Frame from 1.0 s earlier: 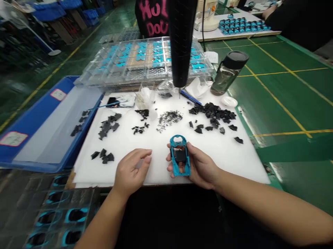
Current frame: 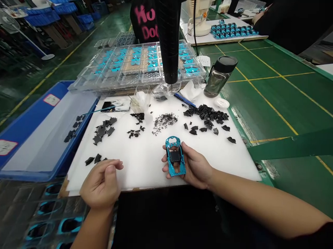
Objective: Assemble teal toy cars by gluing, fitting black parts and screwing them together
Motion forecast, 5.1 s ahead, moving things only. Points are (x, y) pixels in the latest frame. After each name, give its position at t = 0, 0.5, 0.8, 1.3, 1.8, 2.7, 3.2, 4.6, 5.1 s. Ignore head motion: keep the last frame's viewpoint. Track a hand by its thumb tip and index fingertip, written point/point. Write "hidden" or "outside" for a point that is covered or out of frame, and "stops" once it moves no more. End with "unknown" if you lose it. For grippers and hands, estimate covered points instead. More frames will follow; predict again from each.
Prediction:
teal toy car body: (175, 156) (178, 155) (176, 155) (176, 155) (176, 155) (174, 156) (174, 158) (183, 162) (180, 163)
small black plastic car part: (105, 162) (105, 162) (105, 162) (111, 159) (129, 153) (172, 139) (173, 144) (179, 147) (175, 149)
white glue bottle: (148, 119) (148, 119) (148, 119) (148, 119) (148, 119) (148, 119) (148, 119) (149, 124) (150, 137)
left hand: (114, 165)/(118, 162) (97, 162)/(104, 159) (68, 162)/(67, 160) (113, 162)/(112, 154) (134, 145)/(128, 150) (163, 143)/(167, 139) (170, 140)/(172, 139) (149, 124)/(147, 116) (155, 141)/(153, 133)
right hand: (180, 141)/(165, 148) (180, 142)/(167, 145) (179, 142)/(166, 145) (179, 142)/(166, 145) (179, 141)/(166, 146) (178, 142)/(166, 144) (178, 143)/(165, 144) (174, 145)/(172, 146) (170, 148)/(170, 152)

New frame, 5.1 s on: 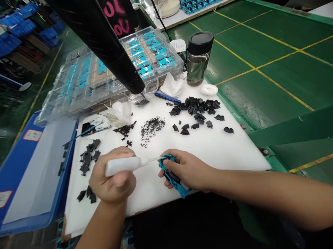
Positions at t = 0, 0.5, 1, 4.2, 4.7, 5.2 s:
white glue bottle: (125, 165) (136, 164) (139, 165) (125, 170) (57, 161) (123, 129)
left hand: (125, 177)/(130, 157) (141, 172)/(141, 157) (147, 172)/(144, 157) (134, 178)/(133, 161) (42, 164)/(52, 157) (129, 131)/(122, 128)
right hand: (160, 161)/(162, 165) (161, 161)/(163, 165) (163, 161)/(162, 165) (162, 156)/(162, 162) stops

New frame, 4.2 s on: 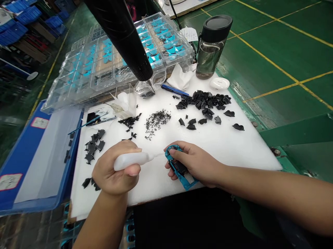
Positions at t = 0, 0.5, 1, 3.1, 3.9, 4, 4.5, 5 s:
white glue bottle: (132, 160) (63, 147) (128, 120) (136, 123) stops
thin metal needle: hidden hidden hidden hidden (162, 140) (158, 139) (60, 101) (98, 103)
left hand: (142, 168)/(139, 152) (49, 147)/(59, 142) (135, 122)/(127, 119) unknown

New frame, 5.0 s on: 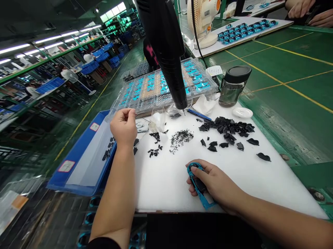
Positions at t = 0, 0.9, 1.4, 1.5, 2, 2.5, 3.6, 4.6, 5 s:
thin metal needle: (143, 120) (140, 125) (180, 157) (181, 157) (183, 157) (182, 157) (142, 119) (149, 122) (149, 122)
left hand: (133, 110)/(135, 111) (125, 119)/(126, 118) (172, 142)/(172, 141) (175, 143)/(174, 142) (179, 145)/(180, 144) (176, 143)/(176, 142) (135, 112)/(136, 110) (180, 152)/(185, 150) (180, 151)/(184, 149)

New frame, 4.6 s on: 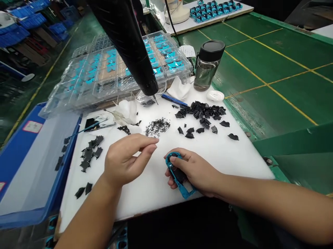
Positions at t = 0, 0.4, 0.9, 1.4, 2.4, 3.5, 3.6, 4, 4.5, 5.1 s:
left hand: (154, 146)/(159, 142) (154, 144)/(159, 141) (156, 143)/(160, 141) (156, 143)/(159, 142) (156, 142)/(159, 143) (157, 145)/(160, 144) (157, 146)/(160, 145) (159, 150)/(163, 147) (166, 166)/(174, 153) (166, 164)/(174, 152)
right hand: (169, 157)/(169, 162) (168, 156)/(168, 162) (168, 156)/(168, 162) (167, 157)/(169, 163) (168, 157)/(168, 162) (167, 160)/(165, 162) (168, 159)/(166, 162) (168, 160)/(168, 165) (172, 149)/(166, 162) (174, 148)/(163, 156)

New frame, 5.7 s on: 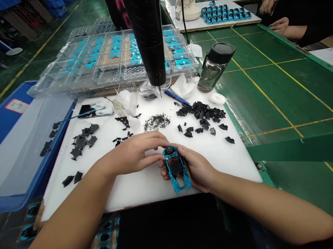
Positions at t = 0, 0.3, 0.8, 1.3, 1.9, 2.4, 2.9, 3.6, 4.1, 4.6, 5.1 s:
teal toy car body: (176, 169) (176, 168) (175, 164) (178, 162) (182, 158) (182, 157) (179, 172) (179, 166) (177, 169) stops
small black plastic car part: (170, 151) (170, 150) (170, 146) (170, 144) (174, 140) (174, 140) (173, 152) (173, 148) (171, 151) stops
thin blue brush: (79, 116) (79, 116) (79, 116) (79, 116) (79, 116) (79, 116) (79, 116) (63, 113) (51, 108) (53, 101) (53, 109)
left hand: (162, 156)/(175, 145) (162, 155)/(177, 144) (160, 149)/(173, 141) (159, 151)/(170, 140) (137, 148)/(144, 140) (128, 163)/(132, 161) (126, 162)/(131, 160) (50, 117)/(60, 117) (35, 96)/(41, 100) (46, 99)/(42, 96) (42, 104)/(49, 107)
right hand: (175, 144)/(164, 148) (176, 143)/(162, 146) (178, 139)/(163, 146) (178, 138)/(164, 149) (181, 136)/(165, 146) (181, 136)/(163, 147) (180, 162)/(170, 154) (169, 157)/(170, 153) (166, 161)/(169, 155) stops

